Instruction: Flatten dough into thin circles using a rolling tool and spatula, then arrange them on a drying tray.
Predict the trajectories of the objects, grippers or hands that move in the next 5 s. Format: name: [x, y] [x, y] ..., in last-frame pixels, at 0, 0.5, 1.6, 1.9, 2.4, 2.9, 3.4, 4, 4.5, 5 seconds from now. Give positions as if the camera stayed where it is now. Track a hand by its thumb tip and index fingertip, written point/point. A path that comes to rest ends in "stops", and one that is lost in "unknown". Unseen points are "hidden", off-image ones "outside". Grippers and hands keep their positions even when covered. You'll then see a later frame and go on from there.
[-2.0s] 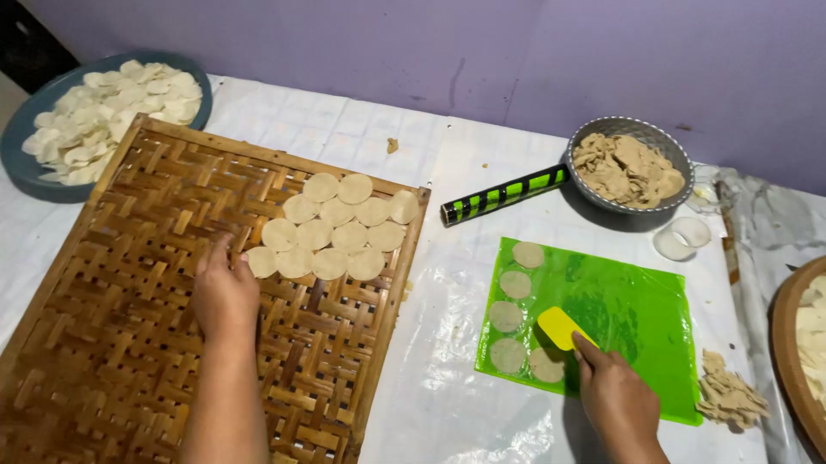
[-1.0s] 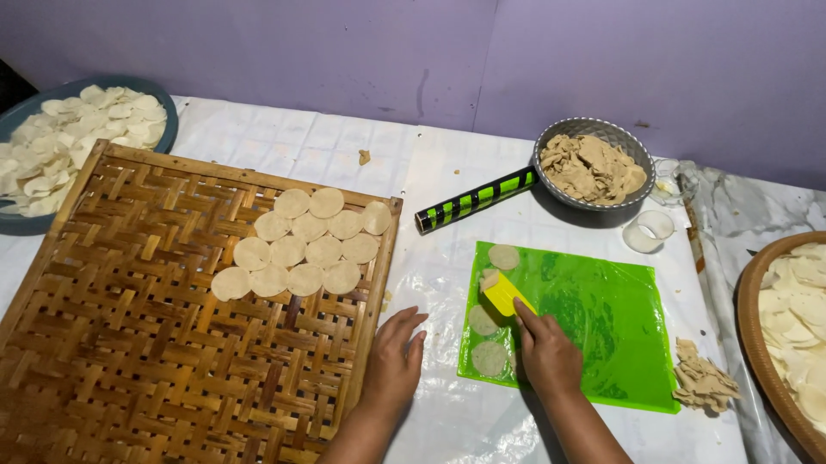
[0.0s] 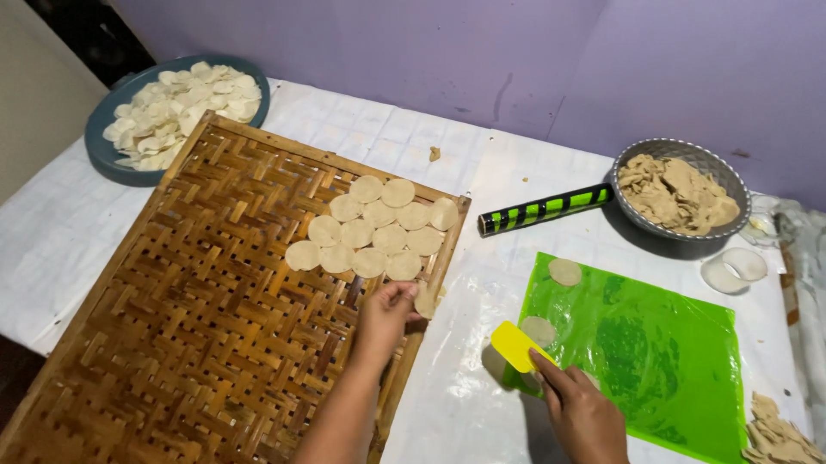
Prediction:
yellow plastic spatula: [518, 348] [531, 355] [590, 316] [585, 302] [533, 314] [503, 344] [517, 348] [532, 353] [640, 385] [618, 442]
thin dough circle: [425, 300] [308, 235] [294, 233] stops
thin dough circle: [564, 271] [564, 271] [564, 271] [564, 271] [508, 295] [418, 291] [319, 212] [313, 205] stops
left hand: [413, 293]/[418, 290] [297, 230]/[300, 223] [303, 228]/[278, 209] [379, 262]/[368, 240] [458, 294]/[496, 318] [416, 287]/[417, 284] [311, 210]/[313, 204] [307, 202]/[286, 168] [451, 321]/[450, 288] [502, 398]/[503, 385]
right hand: [543, 386]/[536, 358] [557, 390]/[548, 365] [610, 339]/[594, 327] [609, 324]/[591, 314] [562, 347]/[549, 319] [524, 377]/[519, 353] [546, 381]/[535, 355] [560, 387]/[549, 361] [663, 425]/[660, 403] outside/[636, 453]

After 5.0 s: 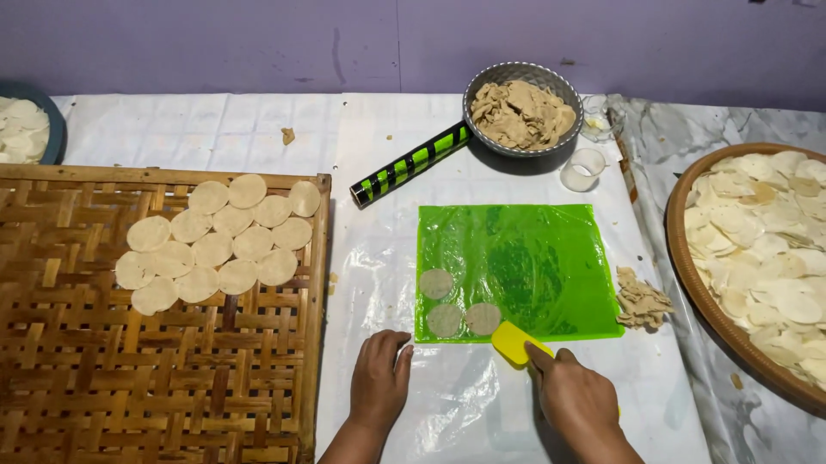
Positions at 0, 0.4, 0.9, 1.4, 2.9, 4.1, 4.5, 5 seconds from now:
yellow plastic spatula: [518, 345] [513, 338] [514, 334] [529, 303] [525, 303] [478, 332] [503, 323] [499, 325]
thin dough circle: [483, 318] [483, 318] [483, 314] [368, 292] [156, 205] [153, 212] stops
thin dough circle: [445, 320] [445, 320] [445, 320] [445, 320] [445, 320] [446, 321] [424, 310] [323, 302]
left hand: [409, 351]/[408, 339] [423, 348]/[416, 337] [481, 327]/[477, 327] [361, 290]/[360, 282] [127, 201]/[127, 201] [445, 337]/[442, 335] [413, 312]/[417, 311] [312, 298]/[313, 291]
right hand: [534, 369]/[534, 348] [533, 365]/[526, 342] [537, 356]/[534, 340] [546, 333]/[544, 312] [543, 336]/[538, 311] [500, 352]/[496, 335] [527, 345]/[522, 332] [523, 347]/[518, 334]

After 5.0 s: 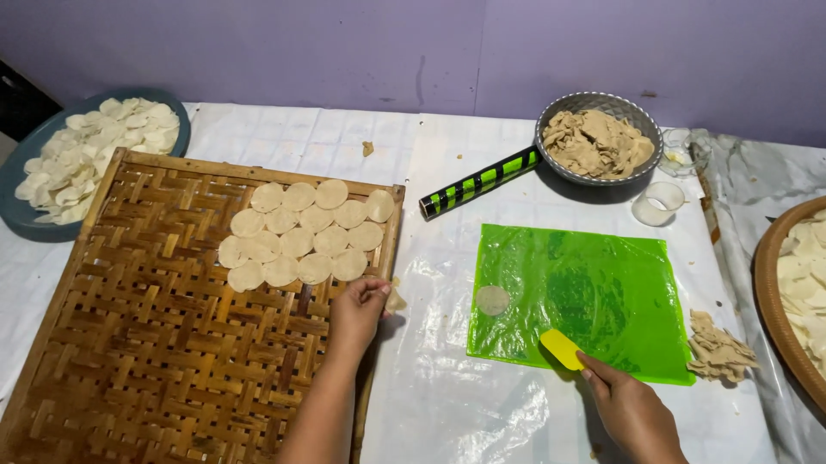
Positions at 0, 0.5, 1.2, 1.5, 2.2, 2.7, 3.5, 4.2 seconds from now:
yellow plastic spatula: [564, 351] [562, 348] [549, 347] [545, 342] [522, 312] [519, 320] [531, 327] [528, 332]
thin dough circle: [394, 299] [377, 260] [378, 265] [373, 271] stops
thin dough circle: [492, 300] [492, 300] [492, 300] [492, 300] [495, 301] [497, 302] [388, 304] [352, 298]
left hand: [386, 293]/[388, 287] [359, 258]/[361, 249] [360, 265]/[354, 248] [342, 261]/[332, 240] [495, 311]/[494, 307] [491, 303]/[489, 305] [380, 295]/[375, 273] [334, 298]/[325, 278]
right hand: [589, 378]/[583, 364] [587, 376]/[580, 360] [577, 376]/[567, 359] [570, 369]/[565, 350] [541, 333]/[534, 319] [540, 342]/[532, 325] [557, 353]/[552, 337] [555, 356]/[548, 341]

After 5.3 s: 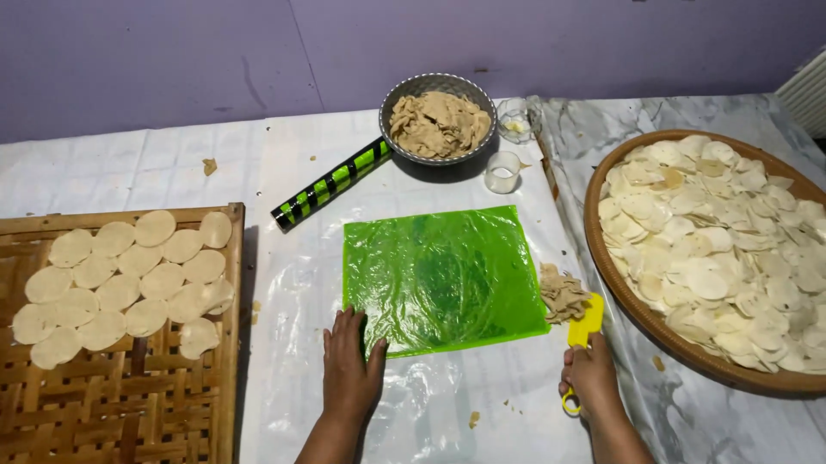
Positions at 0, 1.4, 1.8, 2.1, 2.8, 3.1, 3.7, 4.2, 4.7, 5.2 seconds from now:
yellow plastic spatula: [583, 330] [533, 282] [568, 262] [561, 263] [568, 268] stops
green and black striped rolling pin: [332, 183] [332, 183] [332, 183] [335, 185] [442, 271] [444, 275] [440, 274] [440, 271] [436, 290] [441, 308]
clump of dough scraps: [563, 294] [476, 284] [447, 257] stops
left hand: [382, 341]/[361, 313] [474, 263]/[462, 241] [445, 237]/[427, 201] [334, 207]/[305, 175] [410, 284]/[409, 251] [430, 260]/[421, 242] [411, 242]/[396, 225] [414, 243]/[401, 225] [411, 304]/[403, 267] [401, 318]/[405, 282]
right hand: [579, 352]/[577, 338] [540, 327]/[543, 286] [574, 303]/[577, 272] [575, 299]/[570, 279] [500, 245]/[506, 235] [471, 243]/[478, 231] [458, 227]/[473, 206] [458, 234]/[469, 209] [461, 294]/[466, 256] [474, 320]/[480, 272]

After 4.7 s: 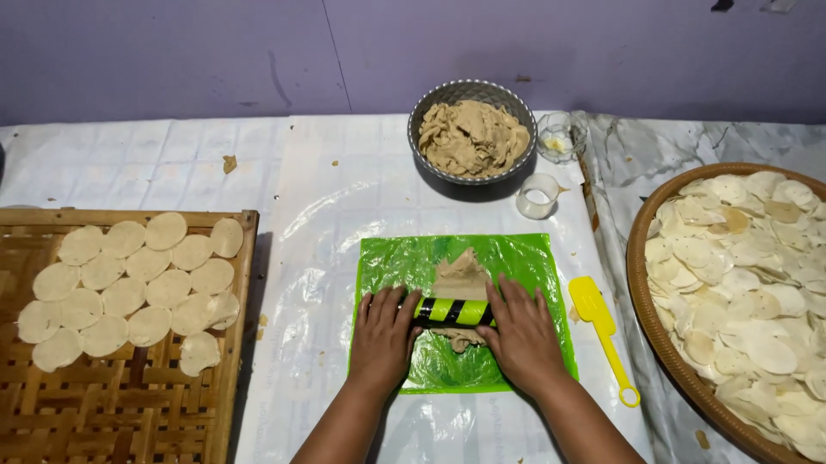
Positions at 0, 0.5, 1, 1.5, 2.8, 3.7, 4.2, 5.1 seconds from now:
green and black striped rolling pin: [453, 313] [456, 335] [451, 306] [451, 309] [454, 280] [517, 280] [462, 343] [451, 302]
left hand: [423, 329]/[419, 289] [412, 344]/[419, 308] [419, 276]/[412, 255] [417, 289]/[412, 263] [421, 245]/[406, 218] [470, 326]/[462, 319] [422, 327]/[413, 295] [408, 269]/[405, 244]
right hand: [478, 326]/[488, 284] [489, 354]/[502, 304] [473, 276]/[482, 251] [472, 286]/[490, 261] [472, 241]/[483, 220] [550, 333]/[570, 292] [495, 360]/[500, 312] [472, 269]/[485, 246]

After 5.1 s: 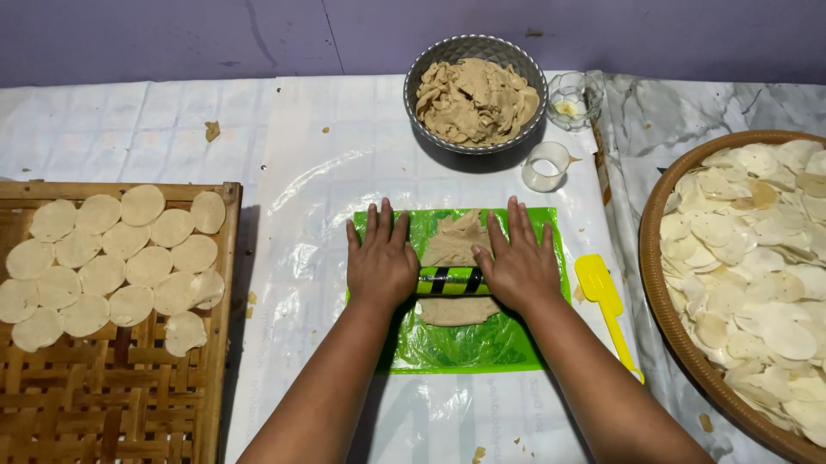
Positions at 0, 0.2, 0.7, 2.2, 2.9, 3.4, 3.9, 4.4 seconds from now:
green and black striped rolling pin: [452, 281] [454, 291] [456, 309] [451, 268] [455, 297] [456, 325] [460, 390] [448, 318]
left hand: [406, 244]/[404, 215] [411, 269]/[408, 241] [411, 258]/[392, 221] [421, 237]/[404, 207] [414, 281]/[404, 260] [416, 297]/[405, 259] [412, 409]/[409, 373] [395, 334]/[394, 300]
right hand: [476, 244]/[491, 218] [480, 269]/[488, 241] [482, 250]/[496, 223] [474, 241]/[501, 215] [490, 280]/[508, 251] [484, 287]/[498, 256] [513, 412]/[514, 367] [484, 349]/[497, 302]

